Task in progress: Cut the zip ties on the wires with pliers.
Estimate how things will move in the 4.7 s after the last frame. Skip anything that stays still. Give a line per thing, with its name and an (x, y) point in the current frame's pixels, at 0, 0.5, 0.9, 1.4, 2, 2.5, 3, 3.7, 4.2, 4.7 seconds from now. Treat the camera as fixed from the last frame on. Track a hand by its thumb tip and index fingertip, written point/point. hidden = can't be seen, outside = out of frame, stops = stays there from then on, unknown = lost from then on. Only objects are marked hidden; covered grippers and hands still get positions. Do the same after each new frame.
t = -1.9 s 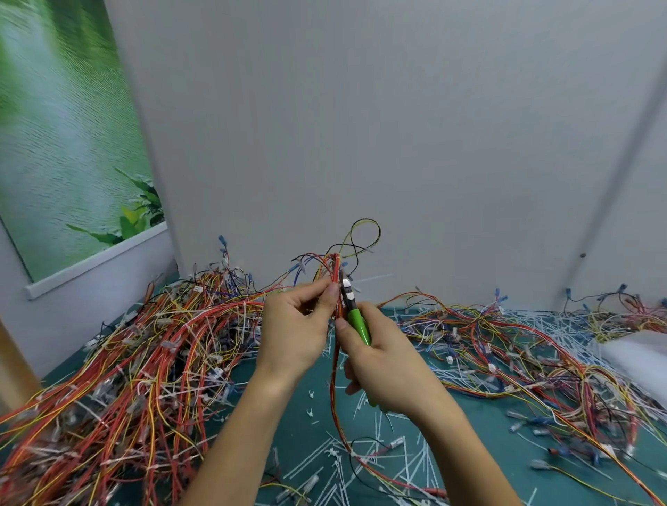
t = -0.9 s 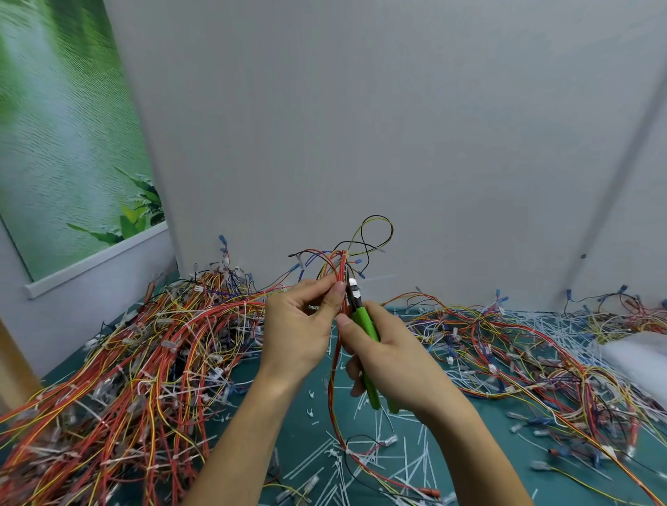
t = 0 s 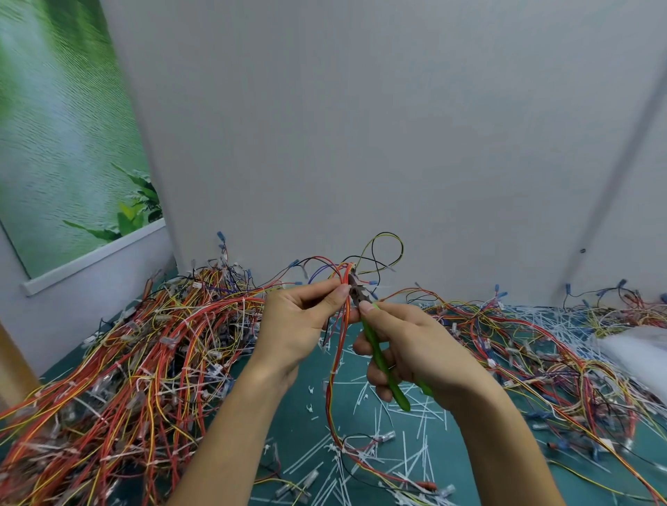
green-handled cutting pliers: (371, 330) (370, 330) (369, 326) (367, 320) (351, 314) (355, 309) (353, 312) (354, 314) (356, 314) (360, 314)
red, yellow and black wire harness: (346, 316) (346, 316) (345, 314) (344, 312) (328, 306) (333, 296) (331, 300) (333, 303) (337, 303) (339, 304)
left hand: (348, 288)/(352, 277) (350, 286)/(353, 269) (349, 283)/(350, 266) (347, 283)/(350, 265) (321, 274)/(343, 269) (323, 275)/(336, 257) (320, 277)/(332, 264) (321, 274)/(337, 271) (327, 279)/(332, 276) (332, 283)/(333, 274)
right hand: (357, 301)/(345, 321) (352, 301)/(344, 321) (350, 301)/(352, 326) (350, 299)/(347, 323) (333, 314)/(333, 324) (338, 311)/(337, 328) stops

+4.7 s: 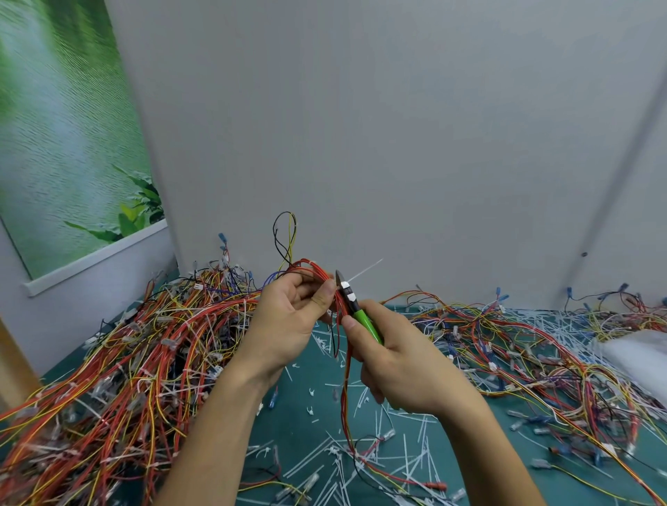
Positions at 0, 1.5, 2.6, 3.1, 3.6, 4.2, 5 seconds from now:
left hand: (333, 285)/(334, 277) (336, 285)/(338, 255) (335, 283)/(337, 253) (335, 283)/(336, 252) (335, 281)/(340, 252) (337, 281)/(338, 252) (335, 277)/(337, 248)

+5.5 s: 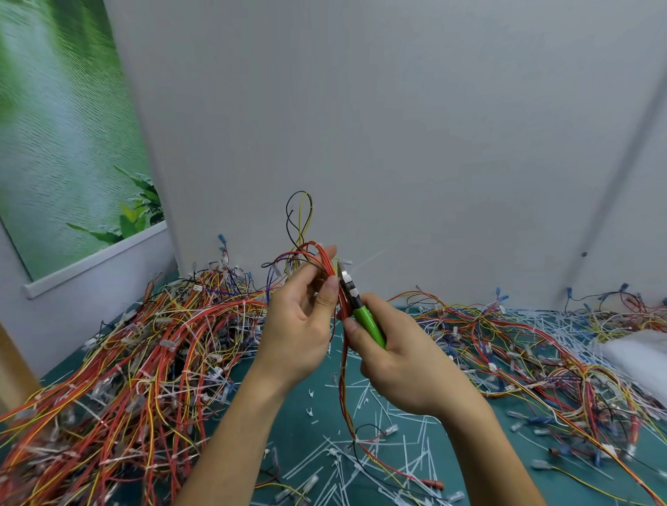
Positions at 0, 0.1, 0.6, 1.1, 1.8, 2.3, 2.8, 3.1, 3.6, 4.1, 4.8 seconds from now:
green-handled cutting pliers: (362, 314) (361, 314) (358, 317) (363, 317) (413, 292) (393, 299) (390, 304) (362, 327) (401, 288) (442, 279) (423, 284)
red, yellow and black wire harness: (343, 304) (342, 303) (339, 304) (341, 303) (334, 293) (340, 297) (313, 313) (309, 314) (346, 280) (361, 274) (360, 273)
left hand: (336, 278)/(338, 248) (336, 278)/(337, 248) (330, 276)/(330, 247) (332, 278)/(332, 245) (324, 269)/(324, 240) (322, 270)/(334, 251) (316, 268)/(334, 251) (303, 266)/(323, 246) (314, 263)/(307, 243) (333, 286)/(313, 278) (326, 272)/(328, 278)
right hand: (346, 322)/(351, 330) (345, 322)/(350, 329) (342, 327)/(344, 330) (340, 332)/(342, 325) (395, 275)/(388, 289) (364, 300)/(366, 284) (365, 308)/(363, 297) (344, 351)/(337, 329) (369, 298)/(374, 284) (403, 279)/(415, 266) (385, 289)/(397, 277)

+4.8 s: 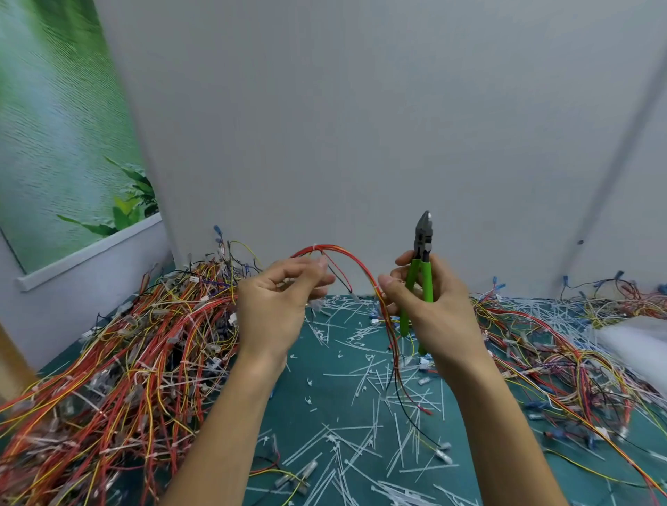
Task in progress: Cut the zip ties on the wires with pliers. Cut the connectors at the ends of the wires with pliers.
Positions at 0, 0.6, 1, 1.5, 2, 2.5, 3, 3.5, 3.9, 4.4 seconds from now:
green-handled cutting pliers: (420, 271) (392, 279) (399, 274) (406, 275) (446, 274) (379, 376) (396, 416) (390, 415) (379, 411) (379, 415)
red, yellow and black wire harness: (356, 261) (349, 303) (355, 301) (356, 290) (342, 306) (328, 341) (349, 361) (345, 356) (346, 357) (353, 364)
left hand: (322, 261)/(324, 267) (359, 282)/(366, 291) (359, 279)/(376, 280) (362, 287)/(360, 287) (348, 310)/(345, 314) (337, 363)/(338, 364) (346, 373)/(350, 373) (342, 370)/(345, 362) (341, 367)/(340, 365) (350, 375)/(350, 378)
right hand: (381, 277)/(394, 265) (357, 287)/(364, 279) (363, 280)/(371, 275) (372, 278)/(380, 277) (418, 272)/(424, 271) (361, 384)/(353, 380) (379, 429)/(361, 424) (373, 426)/(363, 421) (364, 416)/(355, 418) (356, 405)/(364, 424)

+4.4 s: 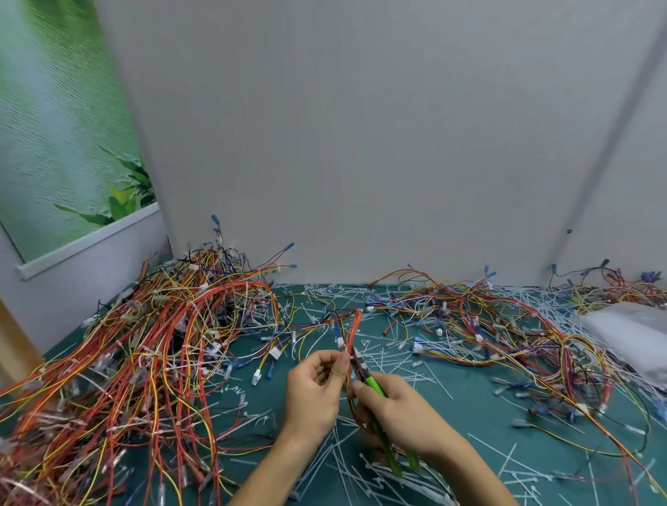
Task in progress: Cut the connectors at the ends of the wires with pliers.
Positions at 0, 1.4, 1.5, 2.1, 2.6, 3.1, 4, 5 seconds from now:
green-handled cutting pliers: (374, 393) (374, 392) (372, 392) (370, 392) (368, 394) (368, 393) (389, 394) (404, 359)
red, yellow and black wire harness: (349, 346) (347, 345) (346, 346) (344, 345) (341, 344) (340, 344) (319, 342) (377, 346)
left hand: (347, 357)/(346, 360) (345, 357)/(346, 361) (343, 357)/(344, 362) (340, 356)/(342, 360) (334, 355)/(337, 361) (336, 353)/(339, 357) (313, 343)/(325, 348) (373, 374)/(376, 367)
right hand: (352, 384)/(360, 402) (349, 386)/(361, 399) (347, 388)/(359, 401) (345, 387)/(352, 396) (347, 402)/(350, 400) (342, 391)/(352, 400) (360, 415)/(367, 400) (376, 348)/(376, 351)

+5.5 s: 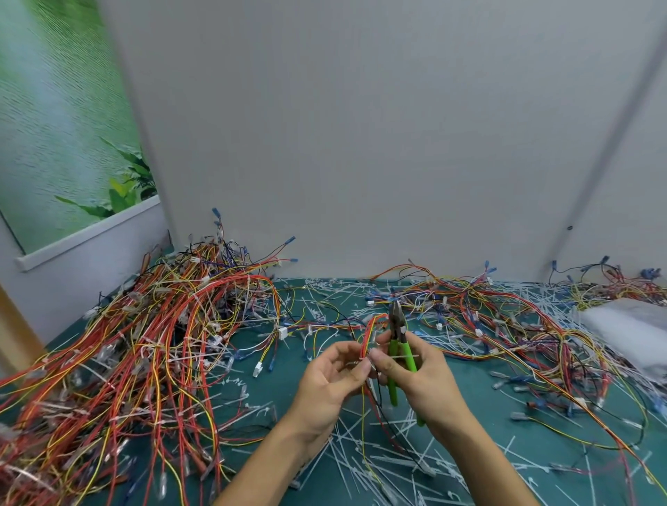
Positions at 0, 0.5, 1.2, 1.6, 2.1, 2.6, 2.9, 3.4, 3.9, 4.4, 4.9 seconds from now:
green-handled cutting pliers: (401, 352) (398, 352) (391, 358) (397, 352) (392, 364) (390, 367) (391, 366) (420, 369) (384, 383) (379, 382) (372, 383)
red, yellow and black wire harness: (366, 338) (366, 340) (365, 345) (365, 342) (359, 340) (362, 344) (361, 343) (348, 332) (335, 327) (341, 328) (344, 329)
left hand: (377, 368)/(365, 351) (378, 373)/(375, 358) (377, 370)/(380, 373) (376, 369)/(382, 369) (368, 364)/(373, 361) (373, 370)/(379, 365) (370, 368)/(377, 363) (353, 351)/(354, 349) (336, 342)/(336, 338) (340, 344)/(335, 339) (342, 347)/(337, 340)
right hand: (371, 355)/(375, 347) (370, 355)/(374, 350) (369, 361)/(372, 365) (371, 361)/(379, 358) (366, 357)/(368, 371) (364, 363)/(366, 372) (367, 365)/(370, 374) (396, 337)/(404, 347) (369, 396)/(345, 377) (360, 392)/(343, 378) (355, 391)/(338, 378)

